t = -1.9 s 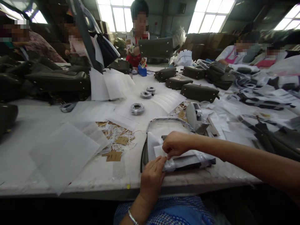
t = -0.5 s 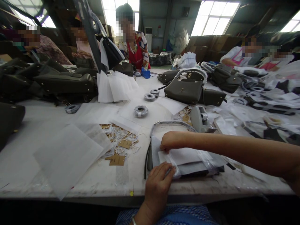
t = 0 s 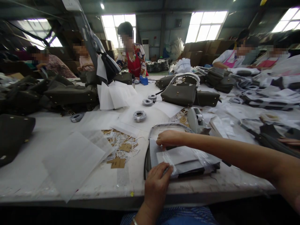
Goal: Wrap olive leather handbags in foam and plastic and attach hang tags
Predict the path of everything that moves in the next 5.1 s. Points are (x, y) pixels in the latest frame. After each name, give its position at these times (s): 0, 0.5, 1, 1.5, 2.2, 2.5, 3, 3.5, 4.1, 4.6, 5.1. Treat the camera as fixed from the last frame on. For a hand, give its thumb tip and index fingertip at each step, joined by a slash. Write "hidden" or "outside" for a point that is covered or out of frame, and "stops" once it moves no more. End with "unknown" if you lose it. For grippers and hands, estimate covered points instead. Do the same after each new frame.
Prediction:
olive handbag wrapped in foam: (180, 157) (181, 158) (181, 156) (181, 156) (179, 160) (180, 161) (178, 158) (179, 158) (181, 161) (179, 158) (173, 154)
left hand: (167, 174)/(173, 168) (168, 174)/(174, 168) (168, 175)/(174, 168) (167, 175)/(174, 167) (167, 174)/(173, 168) (168, 174)/(173, 168) (170, 175)/(173, 168) (169, 175)/(173, 168) (164, 180)/(173, 172) (142, 148)/(142, 142) (145, 136)/(162, 135)
right hand: (163, 149)/(162, 148) (162, 135)/(161, 135) (206, 120)/(208, 124) (218, 124)/(214, 127) (195, 157)/(194, 157) (170, 163)/(170, 161) (166, 159)/(164, 152) (161, 144)/(158, 135) (171, 143)/(167, 138) (205, 146)/(205, 134) (192, 134)/(190, 131)

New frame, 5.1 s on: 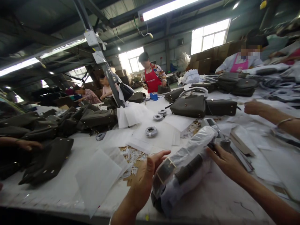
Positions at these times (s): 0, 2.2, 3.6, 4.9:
olive handbag wrapped in foam: (184, 172) hidden (190, 176) hidden
coiled strap in plastic wrap: (151, 132) (170, 119) (167, 157) (166, 152)
right hand: (206, 150)/(204, 146) (173, 125)/(172, 124) (188, 165)/(181, 160) (245, 143)/(248, 142)

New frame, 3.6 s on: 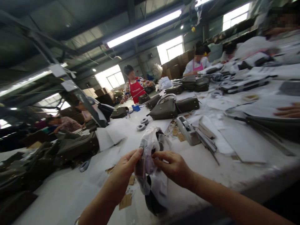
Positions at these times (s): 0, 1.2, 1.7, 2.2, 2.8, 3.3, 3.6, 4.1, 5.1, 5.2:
olive handbag wrapped in foam: (154, 172) hidden hidden (154, 158) (149, 174) (148, 175) (147, 174) (145, 178) (149, 179) (149, 179)
narrow cardboard strip: hidden (205, 125) (204, 126) (205, 125) (167, 162) (160, 164) (159, 160) (146, 157) (149, 155) (146, 155)
right hand: (157, 163)/(150, 161) (208, 128)/(210, 127) (209, 128)/(211, 126) (206, 128)/(205, 128) (167, 163)/(167, 166) (159, 165)/(157, 166) (158, 162)/(156, 162) (146, 157)/(140, 154) (151, 148)/(147, 154) (154, 149)/(147, 152)

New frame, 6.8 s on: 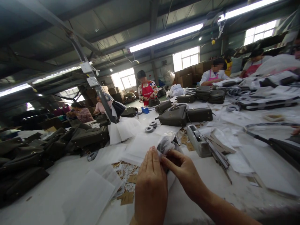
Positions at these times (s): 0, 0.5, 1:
olive handbag wrapped in foam: (167, 172) (163, 173) (161, 167)
left hand: (157, 165)/(156, 148) (160, 158)/(153, 149) (158, 155)/(152, 148)
right hand: (163, 159)/(161, 158) (182, 146)/(180, 147) (204, 132)/(202, 138)

